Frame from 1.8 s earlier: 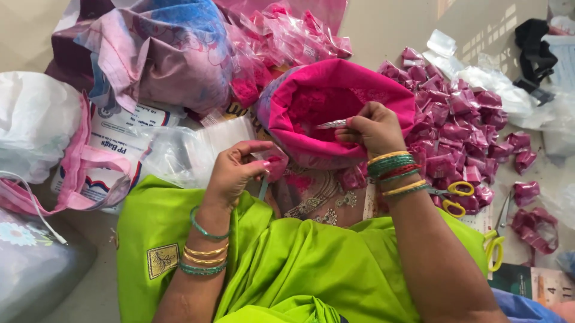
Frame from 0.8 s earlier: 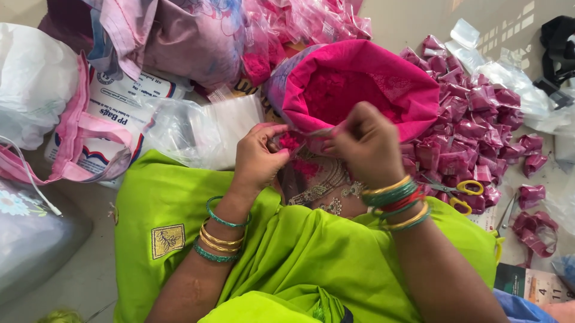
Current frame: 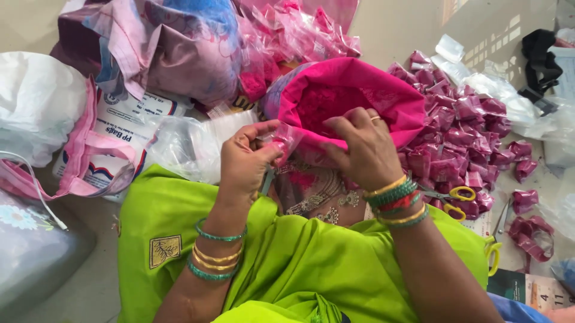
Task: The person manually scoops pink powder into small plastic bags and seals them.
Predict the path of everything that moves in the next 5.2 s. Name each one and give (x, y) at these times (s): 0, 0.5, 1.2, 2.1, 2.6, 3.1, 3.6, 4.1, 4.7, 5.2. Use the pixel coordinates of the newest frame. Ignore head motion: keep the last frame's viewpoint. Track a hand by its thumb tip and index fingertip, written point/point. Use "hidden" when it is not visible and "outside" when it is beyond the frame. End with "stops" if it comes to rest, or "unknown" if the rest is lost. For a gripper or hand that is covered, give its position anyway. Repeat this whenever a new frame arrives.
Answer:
small metal spoon: hidden hidden hidden hidden hidden hidden hidden hidden (352, 115) (336, 112)
small clear plastic pouch: (279, 146) (308, 156) (306, 164) (278, 146) (283, 145) (267, 140) (271, 142) (280, 148) (278, 142) (281, 142)
left hand: (281, 147)/(278, 125) (291, 163)/(295, 129) (311, 193)/(322, 153) (293, 167)/(289, 135) (295, 170)/(293, 138) (242, 138)/(279, 123) (289, 161)/(274, 125) (299, 157)/(275, 125) (293, 149)/(271, 125) (297, 150)/(270, 125)
right hand: (323, 146)/(327, 128) (330, 161)/(331, 155) (322, 153)/(312, 146) (332, 159)/(318, 132) (337, 136)/(337, 128) (313, 144)/(311, 136) (338, 126)/(342, 119) (341, 125)/(350, 128) (392, 99)/(399, 101) (372, 95)/(380, 96)

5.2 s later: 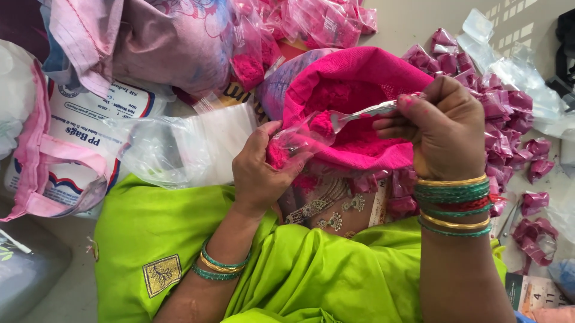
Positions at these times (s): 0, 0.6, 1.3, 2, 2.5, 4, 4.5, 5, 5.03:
small clear plastic pouch: (290, 145) (291, 147) (251, 120) (297, 153) (305, 152) (372, 17) outside stops
left hand: (309, 155)/(278, 124) (310, 175)/(283, 130) (231, 135)/(266, 111) (305, 163)/(313, 154) (288, 145)/(318, 147) (163, 105)/(182, 92) (197, 132)/(196, 128) (245, 127)/(234, 126) (246, 124)/(236, 125)
right hand: (409, 97)/(420, 99) (349, 161)/(360, 160) (345, 132)/(353, 131) (316, 153)/(316, 143) (327, 129)/(323, 137) (380, 3)/outside (383, 137)/(376, 132) (340, 147)/(338, 134) (336, 150)/(334, 136)

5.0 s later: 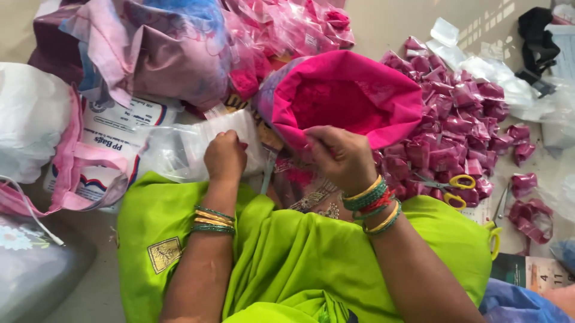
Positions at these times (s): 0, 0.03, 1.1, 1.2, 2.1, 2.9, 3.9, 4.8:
small clear plastic pouch: hidden hidden (289, 150) (287, 148) (294, 145) (292, 164) (258, 151) (260, 137)
left hand: (246, 143)/(237, 142) (246, 140)/(237, 141) (267, 133)/(267, 140) (265, 132)/(264, 140) (288, 162)/(289, 174) (291, 182)/(296, 178) (248, 157)/(259, 141) (249, 147)/(259, 125)
right hand: (314, 140)/(310, 130) (311, 142)/(307, 131) (313, 163)/(308, 154) (309, 160)/(311, 160) (293, 174)/(293, 176) (298, 177)/(303, 158) (337, 135)/(318, 127) (305, 137)/(297, 129)

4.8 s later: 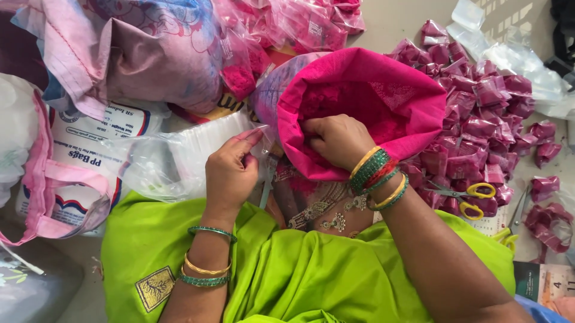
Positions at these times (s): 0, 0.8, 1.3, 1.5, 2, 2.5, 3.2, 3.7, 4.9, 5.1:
small clear plastic pouch: (261, 144) (262, 146) (262, 142) (260, 138) (267, 147) (268, 151) (268, 152) (269, 155) (282, 182) (286, 184)
left hand: (249, 155)/(260, 130) (264, 150)/(257, 137) (248, 153)/(257, 137) (248, 149)/(254, 130) (247, 141)/(243, 133) (253, 143)/(248, 141) (257, 143)/(250, 144) (259, 144)/(251, 145) (275, 166)/(268, 165) (283, 167)/(273, 167)
right hand: (313, 140)/(304, 129) (362, 122)/(366, 118) (351, 125)/(360, 120) (353, 122)/(363, 125) (359, 139)/(366, 135) (358, 165)/(360, 162) (349, 139)/(352, 137) (366, 144)/(376, 139) (303, 202)/(277, 194) (300, 194)/(296, 182)

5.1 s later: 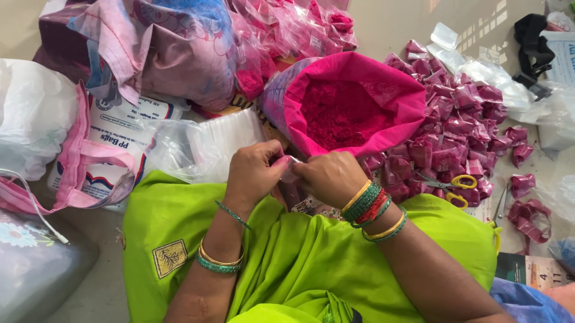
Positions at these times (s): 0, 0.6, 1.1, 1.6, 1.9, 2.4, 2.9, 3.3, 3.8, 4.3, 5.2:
small metal spoon: hidden hidden hidden hidden hidden (348, 134) (346, 126) (355, 119) (316, 145) (345, 114) (341, 125)
small clear plastic pouch: (290, 172) (302, 171) (299, 165) (297, 161) (297, 162) (298, 163) (295, 161) stops
left hand: (289, 156)/(280, 157) (310, 208)/(324, 153) (304, 193)/(314, 142) (302, 189)/(312, 140) (299, 186)/(310, 140) (300, 185)/(310, 141) (300, 184)/(309, 139) (299, 183)/(308, 138) (303, 176)/(306, 133) (300, 178)/(305, 135) (297, 179)/(306, 134)
right hand: (303, 182)/(300, 172) (327, 184)/(307, 176) (354, 137)/(341, 122) (354, 135)/(359, 128) (367, 124)/(379, 124) (352, 125)/(365, 128) (372, 116)/(380, 118) (396, 107)/(402, 108) (338, 138)/(347, 139) (376, 116)/(386, 124) (363, 113)/(373, 115)

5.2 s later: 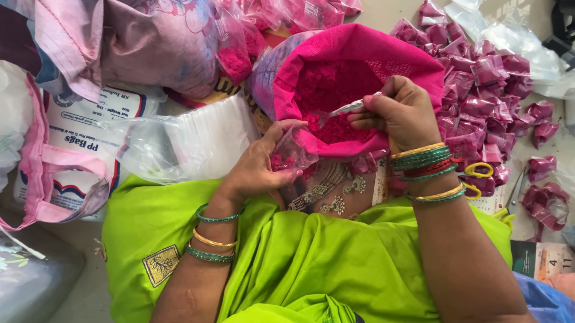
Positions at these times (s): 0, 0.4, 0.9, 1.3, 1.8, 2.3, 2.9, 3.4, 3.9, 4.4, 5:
small metal spoon: (344, 109) (356, 100) (337, 125) (331, 118) (340, 110) (346, 105) (356, 109) (332, 126) (326, 116) (333, 112) (338, 108)
left hand: (295, 176)/(304, 123) (297, 173)/(303, 122) (298, 173)/(302, 118) (297, 173)/(303, 118) (296, 172)/(303, 119) (294, 174)/(301, 118) (296, 173)/(299, 114) stops
right hand: (370, 95)/(383, 97) (397, 83)/(408, 88) (373, 109)/(384, 112) (361, 126)/(367, 135) (349, 101)/(365, 102) (376, 91)/(387, 92) (398, 91)/(406, 94) (362, 114)/(372, 118) (364, 129)/(372, 133) (349, 97)/(363, 103) (357, 97)/(369, 100)

